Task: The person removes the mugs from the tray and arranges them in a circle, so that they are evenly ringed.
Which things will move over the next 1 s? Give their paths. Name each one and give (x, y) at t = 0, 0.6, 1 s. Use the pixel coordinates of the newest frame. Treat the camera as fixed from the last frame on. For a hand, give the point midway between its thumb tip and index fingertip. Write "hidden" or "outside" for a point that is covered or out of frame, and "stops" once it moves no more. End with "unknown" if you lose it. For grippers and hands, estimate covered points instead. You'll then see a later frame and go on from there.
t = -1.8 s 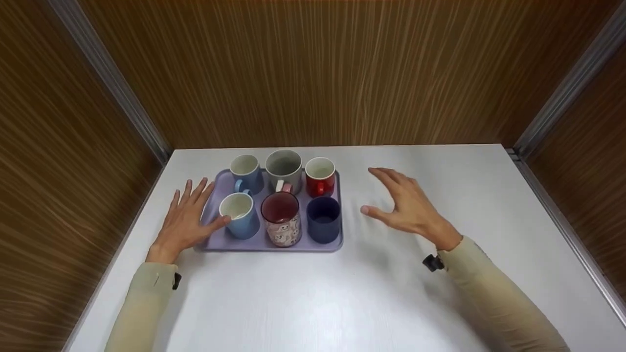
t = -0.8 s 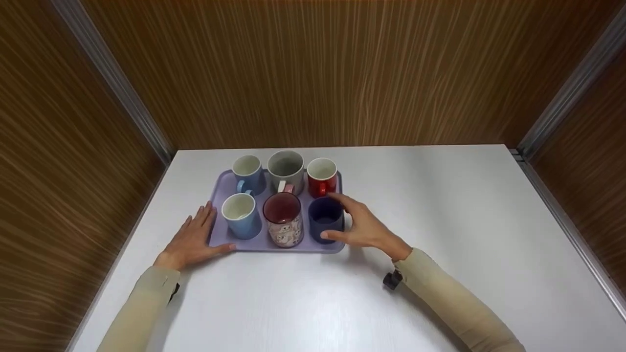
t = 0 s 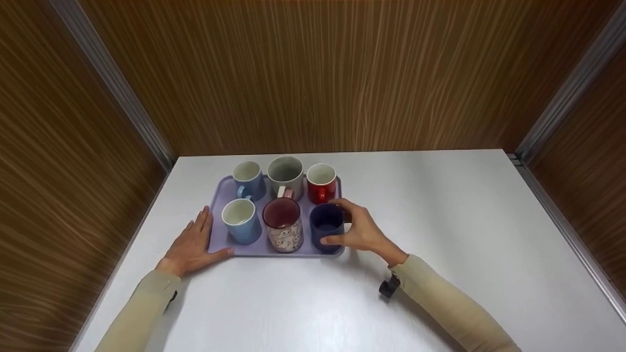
dark navy mug: (327, 226) (333, 219) (348, 208)
right hand: (329, 221) (335, 214) (350, 202)

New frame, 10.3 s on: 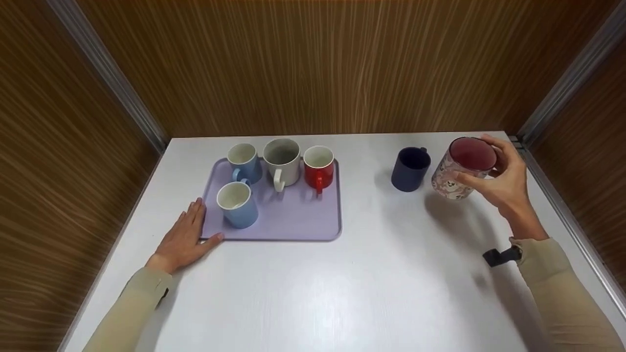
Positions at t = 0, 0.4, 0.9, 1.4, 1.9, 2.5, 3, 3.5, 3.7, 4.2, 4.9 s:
pink patterned mug: (463, 168) (451, 176) (446, 180) stops
right hand: (472, 154) (460, 163) (455, 167) (453, 167) (456, 165) (432, 147) (345, 152) (284, 179) (265, 190) (244, 200) (242, 199)

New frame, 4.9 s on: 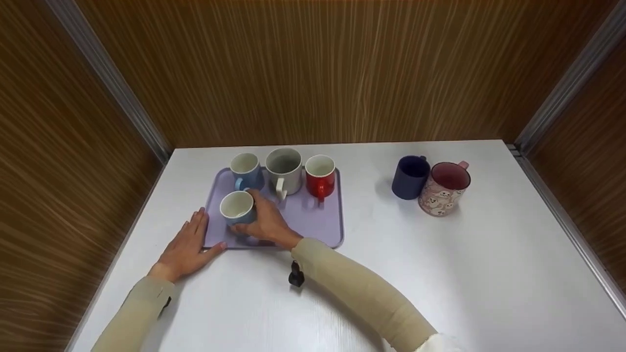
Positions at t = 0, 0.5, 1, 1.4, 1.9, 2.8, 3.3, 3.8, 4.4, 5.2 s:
light blue mug: (239, 211) (238, 209) (254, 205) (274, 206) (311, 202) (398, 206) (432, 219) (441, 224) (442, 218) (443, 218)
right hand: (245, 208) (244, 204) (258, 201) (277, 199) (313, 196) (402, 200) (435, 213) (445, 218) (446, 213) (448, 213)

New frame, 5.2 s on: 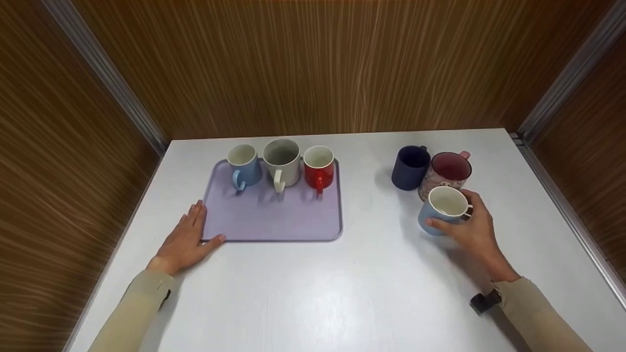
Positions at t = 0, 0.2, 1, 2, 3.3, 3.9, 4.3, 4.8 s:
red mug: (318, 167) (318, 167) (318, 167) (318, 167) (319, 166) (331, 159) (351, 159) (369, 164)
right hand: (448, 204) (451, 204) (416, 173) (328, 183) (323, 182) (341, 175) (362, 176) (380, 181)

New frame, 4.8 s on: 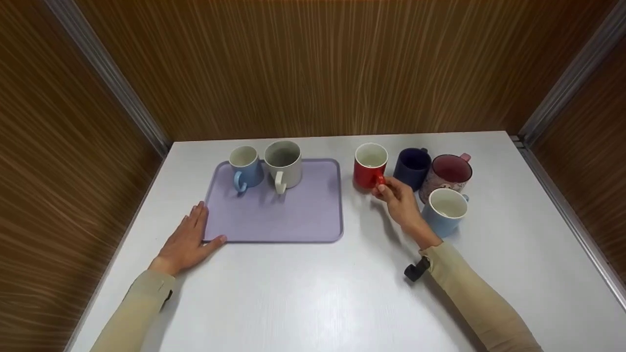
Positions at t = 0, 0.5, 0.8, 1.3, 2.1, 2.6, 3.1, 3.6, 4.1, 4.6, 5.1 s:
red mug: (370, 166) (377, 173) (381, 174) stops
right hand: (381, 183) (388, 189) (391, 190) (400, 188) (401, 177) (355, 166) (307, 172) (283, 181) (280, 180) (288, 180) (303, 182)

